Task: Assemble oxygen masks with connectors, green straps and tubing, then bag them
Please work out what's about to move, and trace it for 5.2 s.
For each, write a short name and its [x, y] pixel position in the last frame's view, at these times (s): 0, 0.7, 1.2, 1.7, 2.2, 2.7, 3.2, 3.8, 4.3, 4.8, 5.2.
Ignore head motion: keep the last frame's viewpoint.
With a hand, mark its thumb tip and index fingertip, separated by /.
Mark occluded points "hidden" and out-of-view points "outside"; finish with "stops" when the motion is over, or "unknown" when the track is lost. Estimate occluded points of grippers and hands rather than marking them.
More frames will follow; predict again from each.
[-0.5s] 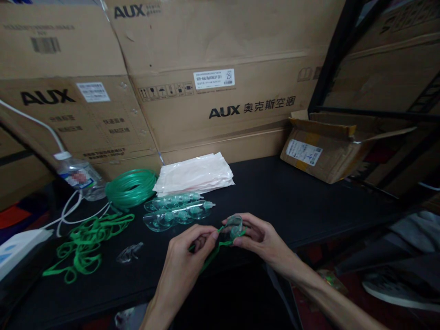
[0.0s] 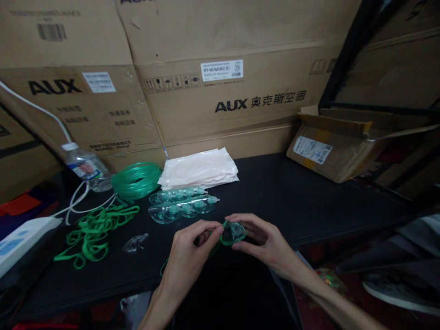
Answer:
clear oxygen mask: [233, 233] [222, 229] [220, 228] [218, 229] [225, 229] [236, 211] [248, 201] [263, 193] [263, 194] [265, 192] [280, 191]
green elastic strap: [219, 244] [162, 264] [165, 255] [212, 230] [212, 224] [201, 244] [213, 225] [231, 210] [232, 210] [235, 207] [256, 206]
coiled green oxygen tube: hidden hidden hidden hidden hidden hidden hidden [136, 173] [154, 190] [177, 211] [202, 235]
left hand: [220, 230]/[223, 231] [218, 227]/[218, 223] [219, 230]/[223, 218] [215, 232]/[220, 227] [221, 225]/[222, 217] [196, 239]/[201, 219] [151, 199]/[150, 195] [151, 175]/[148, 177] unknown
right hand: [234, 250]/[229, 223] [224, 225]/[220, 220] [225, 225]/[222, 226] [240, 220]/[238, 223] [230, 225]/[224, 209] [238, 223]/[236, 206] [251, 204]/[249, 199] [266, 194]/[262, 192] [266, 193]/[262, 193] [272, 192]/[268, 193] [287, 189]/[284, 190]

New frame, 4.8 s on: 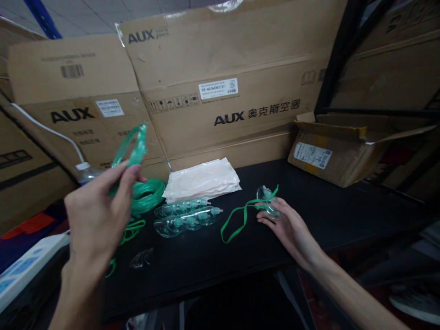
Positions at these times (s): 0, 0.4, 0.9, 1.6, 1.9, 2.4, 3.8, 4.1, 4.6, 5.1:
clear oxygen mask: [267, 202] [282, 200] [283, 199] [286, 229] [263, 243] [250, 248] [254, 262] [253, 257] [252, 267] [244, 264]
green elastic strap: [238, 218] [260, 217] [266, 221] [297, 266] [269, 273] [259, 278] [265, 286] [264, 286] [273, 299] [268, 303]
coiled green oxygen tube: [182, 224] [207, 248] [225, 250] [226, 242] [226, 246] [220, 246] [217, 247] stops
right hand: [274, 202]/[270, 203] [289, 198]/[287, 199] [292, 199]/[285, 197] [289, 213]/[278, 231] [263, 232]/[261, 243] [249, 234]/[249, 247] [240, 264]/[248, 268] [244, 266]/[243, 266] [236, 262]/[247, 273] [241, 271]/[240, 271]

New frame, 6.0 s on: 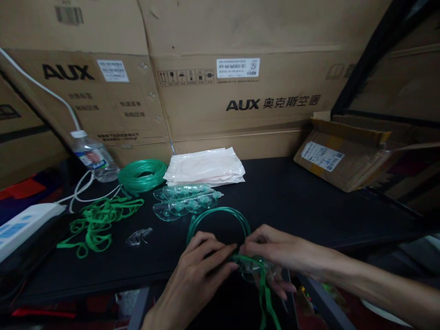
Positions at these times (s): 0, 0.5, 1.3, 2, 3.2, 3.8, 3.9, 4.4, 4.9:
clear oxygen mask: [256, 269] [271, 252] [245, 217] [251, 197] [254, 204] [260, 203] stops
green elastic strap: [265, 295] [280, 293] [282, 277] [265, 253] [270, 229] [268, 229] [269, 229] [268, 228] [273, 234]
coiled green oxygen tube: [219, 237] [224, 247] [238, 251] [225, 199] [249, 216] [255, 217] [255, 216] [254, 216] [255, 220]
white and clear packaging bag: hidden hidden hidden hidden [207, 161] [207, 161] [207, 161] [211, 161] [215, 151]
left hand: [230, 262]/[236, 247] [197, 236]/[196, 228] [210, 226]/[214, 215] [208, 179]/[204, 168] [242, 208]/[246, 228] [179, 161]/[173, 166] [180, 163]/[172, 163] [179, 162]/[181, 163] [182, 152]/[185, 150]
right hand: [238, 252]/[249, 264] [252, 262]/[262, 249] [243, 211]/[239, 199] [247, 185]/[238, 189] [242, 204]/[234, 201] [250, 198]/[243, 198] [250, 199]/[243, 198] stops

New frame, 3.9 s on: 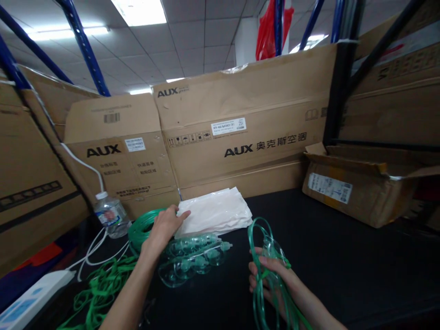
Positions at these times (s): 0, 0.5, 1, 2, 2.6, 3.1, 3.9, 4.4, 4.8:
clear oxygen mask: [272, 255] [270, 256] [269, 258] [269, 283] [273, 277] [292, 286] [295, 283] [294, 286] [300, 274]
green elastic strap: [289, 295] [287, 294] [295, 305] [295, 322] [289, 293] [318, 313] [316, 320] [311, 308] outside
coiled green oxygen tube: [269, 276] [268, 277] [269, 283] [264, 304] [272, 310] [294, 323] [303, 326] outside [300, 307]
white and clear packaging bag: [213, 209] [216, 209] [216, 204] [236, 222] [233, 232] [244, 233] [258, 215] [270, 210] [275, 214]
left hand: [187, 212]/[180, 212] [187, 210]/[189, 211] [188, 204]/[191, 200] [238, 234]/[241, 230] [257, 252]/[261, 253] [264, 257]/[268, 262] [276, 257]/[281, 260] [295, 268]/[300, 270] [295, 275]/[301, 282]
right hand: [259, 253]/[253, 250] [259, 258]/[253, 253] [259, 259]/[253, 254] [256, 293]/[248, 264] [260, 284]/[254, 261] [279, 285]/[267, 284] [287, 271]/[269, 255] [292, 272]/[286, 259] [298, 268]/[293, 266]

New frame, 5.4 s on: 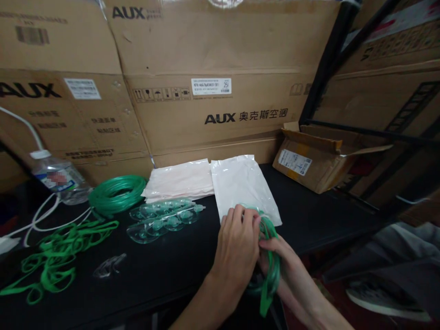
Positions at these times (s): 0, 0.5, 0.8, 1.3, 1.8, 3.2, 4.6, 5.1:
clear oxygen mask: [261, 231] [254, 212] [243, 207] [228, 209] [200, 203] [196, 198] [204, 196] [235, 199]
green elastic strap: [269, 275] [260, 252] [250, 255] [234, 244] [218, 241] [211, 202] [205, 193] [232, 192]
coiled green oxygen tube: [261, 252] [250, 240] [241, 235] [224, 233] [207, 232] [202, 221] [207, 206] [235, 205]
white and clear packaging bag: [244, 191] [252, 185] [238, 181] [217, 180] [183, 174] [181, 170] [201, 192] [225, 194]
left hand: [254, 221]/[257, 223] [259, 232]/[260, 232] [247, 231]/[249, 227] [236, 230]/[238, 229] [211, 208]/[212, 208] [208, 210]/[210, 208] [219, 205]/[219, 202] [245, 226]/[246, 223]
right hand: [260, 232]/[257, 223] [255, 226]/[254, 219] [244, 223]/[242, 222] [227, 218]/[228, 211] [210, 222]/[209, 214] [208, 211]/[205, 208] [220, 207]/[212, 203] unknown

